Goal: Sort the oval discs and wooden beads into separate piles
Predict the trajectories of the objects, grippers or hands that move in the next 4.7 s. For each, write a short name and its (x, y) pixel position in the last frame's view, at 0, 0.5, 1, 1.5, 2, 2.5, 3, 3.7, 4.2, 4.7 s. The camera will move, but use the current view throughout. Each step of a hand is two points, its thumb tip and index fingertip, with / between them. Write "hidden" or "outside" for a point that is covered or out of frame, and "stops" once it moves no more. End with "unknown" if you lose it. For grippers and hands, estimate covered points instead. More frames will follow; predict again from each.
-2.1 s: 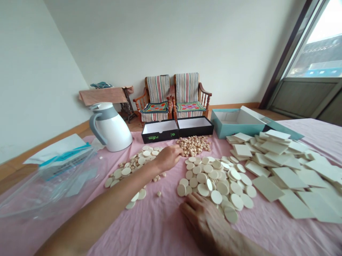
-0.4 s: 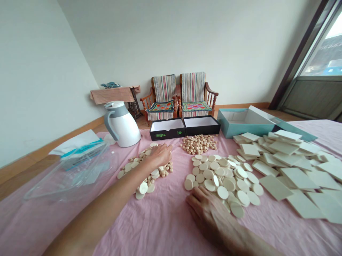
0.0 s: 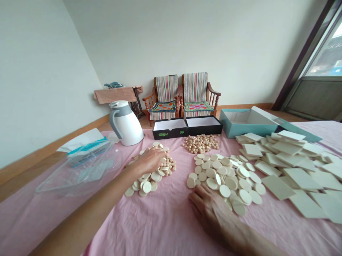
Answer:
left hand: (162, 160)/(166, 160) (155, 158)/(160, 155) (168, 151)/(169, 151) (182, 135)/(185, 134) (152, 158)/(154, 158) (149, 169)/(152, 165) stops
right hand: (196, 203)/(195, 211) (195, 203)/(195, 212) (196, 202)/(195, 211) (196, 202)/(194, 209) (194, 203)/(195, 213) (177, 164)/(174, 162) (193, 151)/(189, 150) (173, 175)/(169, 173) (200, 143)/(196, 143) (174, 167)/(170, 165)

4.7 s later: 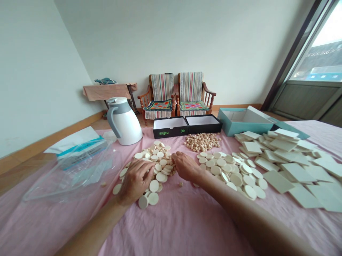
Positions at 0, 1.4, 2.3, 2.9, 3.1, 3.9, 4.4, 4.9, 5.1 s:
right hand: (179, 166)/(174, 164) (209, 139)/(204, 138) (179, 170)/(173, 166) (201, 140)/(196, 139) (188, 150)/(180, 149) (199, 142)/(194, 141) (178, 163)/(174, 164) (203, 139)/(197, 133) (194, 144)/(188, 145)

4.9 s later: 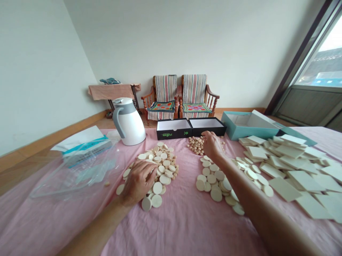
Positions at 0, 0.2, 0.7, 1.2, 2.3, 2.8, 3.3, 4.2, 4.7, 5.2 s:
right hand: (208, 142)/(202, 135) (198, 147)/(192, 147) (182, 167)/(177, 167) (201, 143)/(195, 139) (198, 139)/(194, 138) (189, 143)/(186, 143) (180, 163)/(177, 161) (181, 170)/(174, 170) (193, 158)/(189, 157) (182, 161)/(175, 160)

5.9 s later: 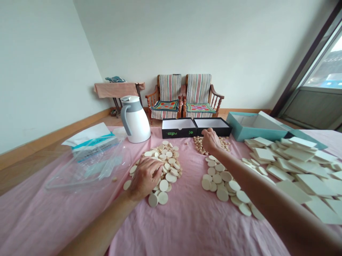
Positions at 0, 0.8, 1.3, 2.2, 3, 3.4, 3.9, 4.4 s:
right hand: (206, 138)/(201, 137) (198, 144)/(195, 143) (183, 170)/(180, 169) (181, 163)/(176, 163) (180, 155)/(174, 155) (183, 155)/(179, 154) (187, 149)/(183, 146) (180, 153)/(175, 151)

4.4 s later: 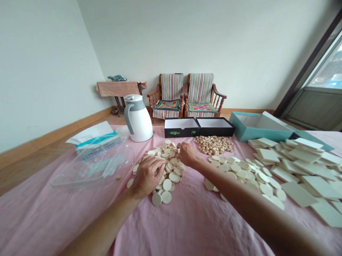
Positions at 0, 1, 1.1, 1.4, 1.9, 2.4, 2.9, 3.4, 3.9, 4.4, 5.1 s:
left hand: (164, 165)/(167, 165) (163, 165)/(166, 164) (163, 165)/(166, 164) (164, 164)/(166, 164) (164, 164)/(166, 163) (164, 165)/(166, 165) (164, 166)/(167, 165) (165, 166)/(167, 166) (165, 166)/(167, 165) (170, 165)/(171, 163) (179, 170)/(182, 171)
right hand: (183, 152)/(179, 150) (182, 151)/(178, 150) (183, 151)/(180, 149) (201, 140)/(200, 136) (186, 157)/(183, 158) (194, 145)/(189, 143) (187, 151)/(182, 150) (192, 162)/(185, 159) (209, 159)/(204, 161) (246, 161)/(241, 166) (220, 216)/(227, 230)

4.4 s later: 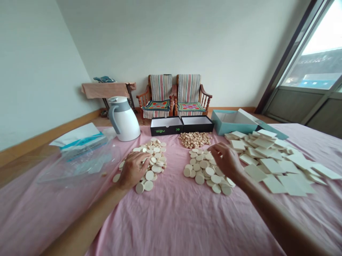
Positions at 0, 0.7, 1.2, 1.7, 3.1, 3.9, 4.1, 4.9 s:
left hand: (150, 159)/(152, 157) (159, 162)/(162, 163) (183, 151)/(185, 151) (164, 162)/(162, 165) (178, 138)/(180, 137) (176, 139)/(179, 139) (175, 133)/(177, 132) (143, 158)/(146, 157)
right hand: (211, 150)/(209, 155) (190, 195)/(195, 205) (190, 195)/(194, 204) (190, 194)/(195, 204) (189, 194)/(193, 202) (189, 194)/(192, 201) (189, 193)/(192, 201) (169, 181)/(167, 179)

